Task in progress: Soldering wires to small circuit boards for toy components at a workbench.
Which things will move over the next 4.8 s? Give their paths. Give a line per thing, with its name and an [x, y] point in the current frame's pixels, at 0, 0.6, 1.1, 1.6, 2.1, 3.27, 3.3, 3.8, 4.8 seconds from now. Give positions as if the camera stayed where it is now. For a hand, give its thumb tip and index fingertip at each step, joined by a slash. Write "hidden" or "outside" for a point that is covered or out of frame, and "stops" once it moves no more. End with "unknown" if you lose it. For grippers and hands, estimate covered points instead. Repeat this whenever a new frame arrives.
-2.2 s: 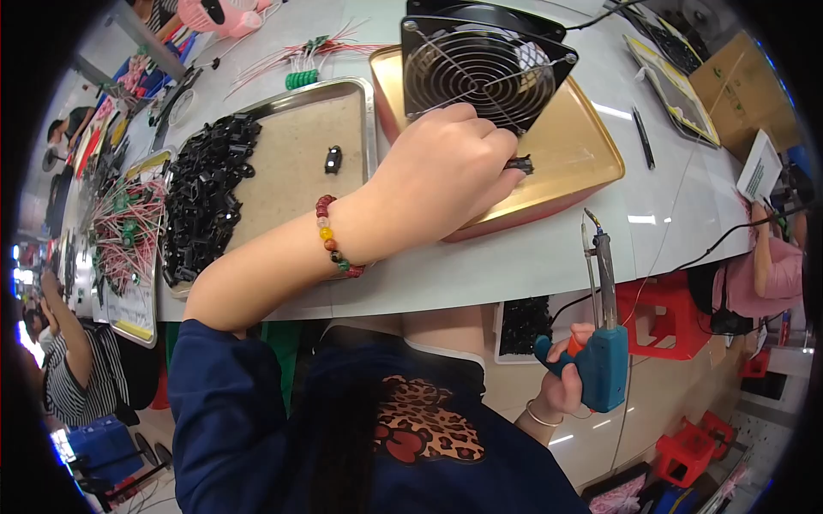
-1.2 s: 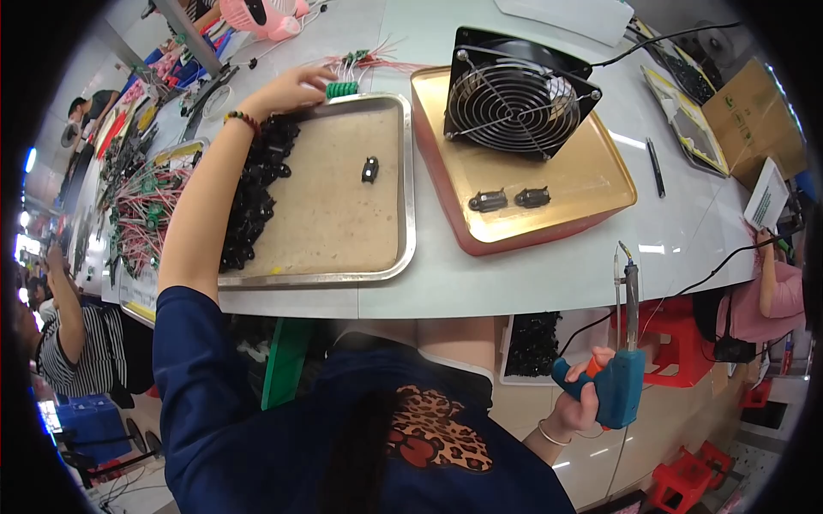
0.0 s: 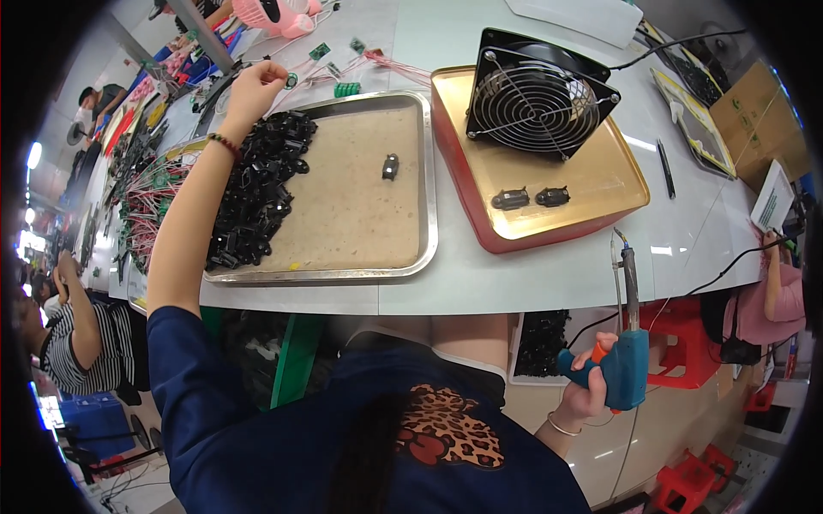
teal soldering gun: [626, 352] [625, 358] [624, 357] [621, 354] [624, 357] [617, 361] [617, 361] [606, 352] [599, 344]
small green circuit board with wires: [319, 51] [254, 21] [298, 89] [389, 209] [368, 209] [481, 173] [483, 174] [474, 179] [476, 177]
left hand: [280, 75]/[283, 73] [254, 26]/[251, 28] [278, 102]/[264, 108] [361, 223]/[358, 204] [368, 219]/[365, 207] [486, 190]/[489, 189] [486, 191]/[489, 189] [501, 189]/[483, 206] [503, 184]/[484, 201]
right hand: [595, 372]/[609, 338] [594, 377]/[609, 343] [592, 375]/[606, 342] [591, 371]/[606, 338] [595, 373]/[609, 343] [580, 379]/[596, 343] [580, 379]/[596, 342] [565, 369]/[582, 330] [557, 361]/[563, 348]

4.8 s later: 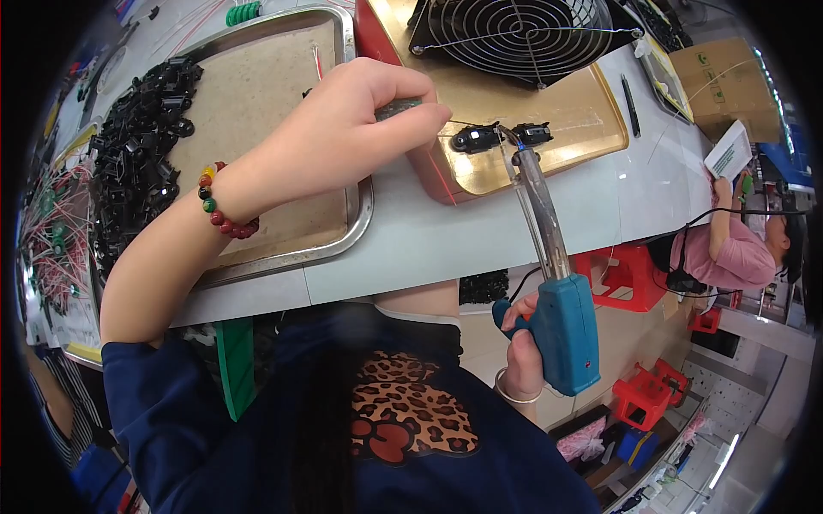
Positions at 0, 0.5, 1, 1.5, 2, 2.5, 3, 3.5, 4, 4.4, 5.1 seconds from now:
teal soldering gun: [562, 308] [561, 308] [561, 307] [583, 314] [582, 309] [582, 307] [580, 305] [575, 306] [577, 305] [574, 305] [566, 304]
small green circuit board with wires: [400, 108] [401, 109] [402, 110] [406, 114] [405, 112] [411, 89] [406, 123] [416, 86] [398, 119] [404, 119] [398, 132]
right hand: [514, 329]/[519, 311] [508, 332]/[518, 305] [509, 335]/[530, 283] [535, 339]/[545, 287] [537, 335]/[548, 285] [535, 333]/[545, 282] [538, 332]/[547, 282] [532, 334]/[541, 283] [533, 333]/[542, 283] [535, 335]/[545, 281] [525, 327]/[524, 308]

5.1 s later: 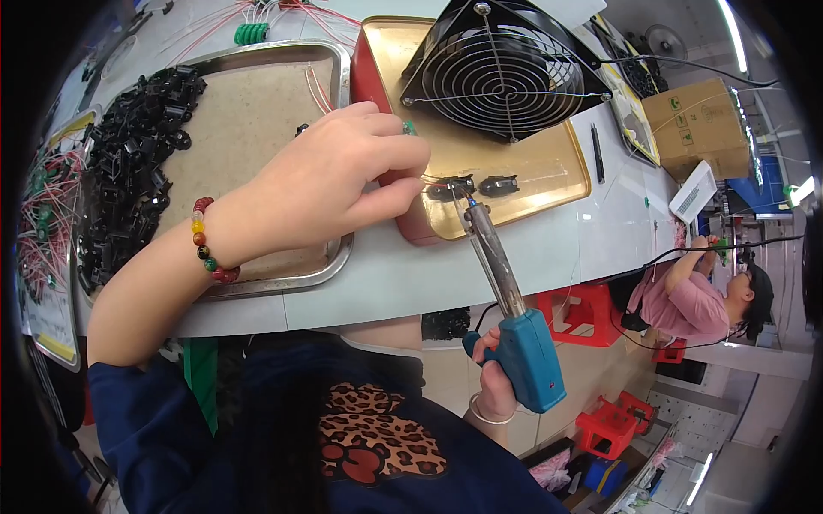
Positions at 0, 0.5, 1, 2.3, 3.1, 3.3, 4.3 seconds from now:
teal soldering gun: [525, 338] [525, 340] [527, 338] [529, 338] [532, 338] [540, 339] [549, 344]
right hand: [486, 359]/[485, 342] [479, 351]/[487, 344] [481, 359]/[493, 337] [479, 354]/[493, 332] [491, 368]/[502, 318] [495, 371]/[507, 319] [506, 371]/[517, 321]

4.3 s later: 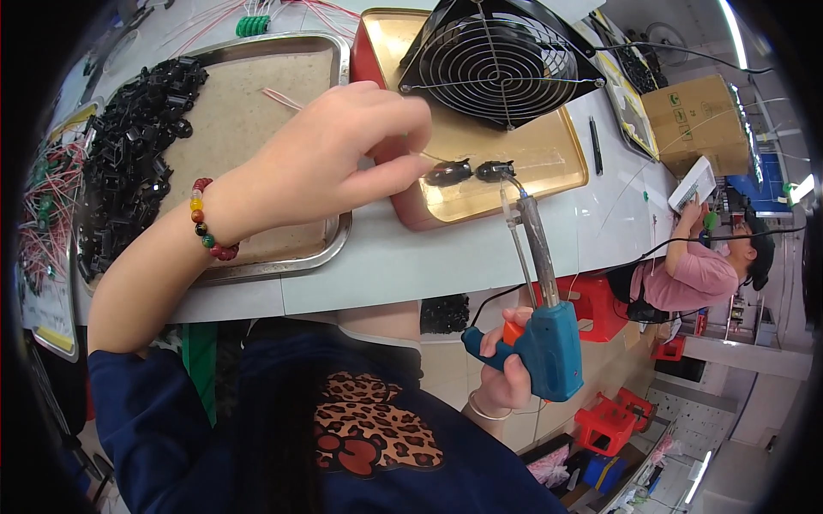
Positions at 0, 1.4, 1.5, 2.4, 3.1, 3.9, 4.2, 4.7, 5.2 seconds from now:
black plastic toy part: [303, 122] [303, 122] [303, 122] [268, 139] [244, 159] stops
small green circuit board with wires: hidden hidden hidden hidden hidden outside [273, 167] [300, 175] [303, 162]
right hand: [509, 358]/[519, 308] [514, 349]/[524, 303] [514, 350]/[526, 303] [517, 356]/[527, 315] [517, 353]/[529, 317] [515, 346]/[527, 312] [523, 341]/[537, 302] [522, 345]/[534, 307] [516, 344]/[534, 306]

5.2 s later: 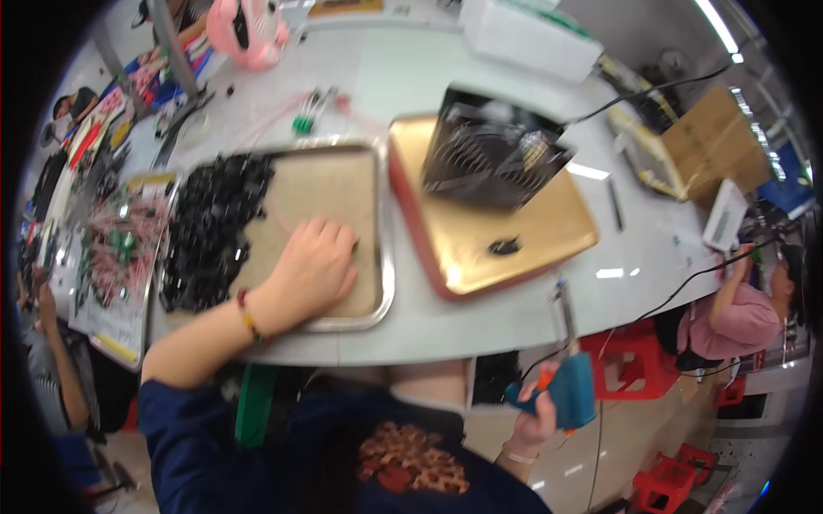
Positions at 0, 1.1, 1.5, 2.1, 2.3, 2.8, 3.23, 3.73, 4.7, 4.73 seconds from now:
teal soldering gun: [572, 375] [589, 387] [586, 395] [582, 387] [574, 383] [561, 370] [558, 369] [558, 368] [576, 373] [576, 373]
small green circuit board with wires: [354, 247] [427, 221] [456, 226] [462, 227] [452, 226] [460, 223] stops
left hand: [342, 263]/[341, 247] [422, 235]/[413, 230] [452, 239]/[452, 243] [466, 245]/[463, 242] [472, 239]/[454, 240] [482, 228]/[464, 233] stops
right hand: [541, 396]/[559, 361] [555, 403]/[573, 370] [554, 407]/[571, 378] [547, 404]/[561, 370] [540, 399]/[553, 365] [524, 389]/[538, 356] [518, 388]/[539, 360] [512, 388]/[540, 358] [537, 396]/[551, 357] [538, 396]/[551, 357]

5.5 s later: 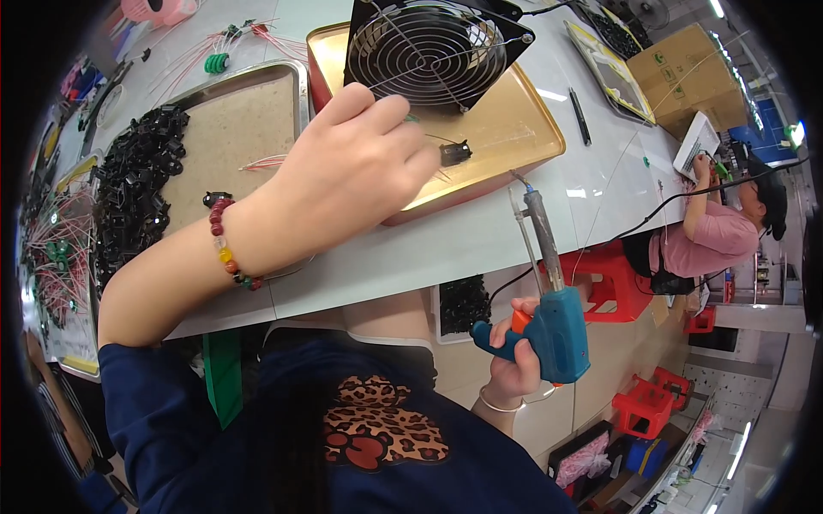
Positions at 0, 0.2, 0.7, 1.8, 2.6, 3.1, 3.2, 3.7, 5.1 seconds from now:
teal soldering gun: [558, 315] [551, 309] [534, 290] [536, 288] [537, 287] [553, 286] [554, 287] [555, 288] [567, 298]
small green circuit board with wires: [409, 121] [415, 122] [380, 138] [389, 151] [392, 150] [391, 150] [392, 150] [392, 151] hidden
left hand: [401, 165]/[404, 161] [411, 151]/[396, 152] [411, 147]/[402, 143] [402, 156]/[392, 150] [405, 156]/[398, 151] stops
right hand: [523, 343]/[530, 300] [514, 339]/[521, 293] [490, 320]/[515, 276] [495, 319]/[514, 281] [492, 324]/[514, 271] [517, 323]/[515, 276] [518, 323]/[516, 277] [520, 324]/[519, 276] [537, 322]/[541, 280]

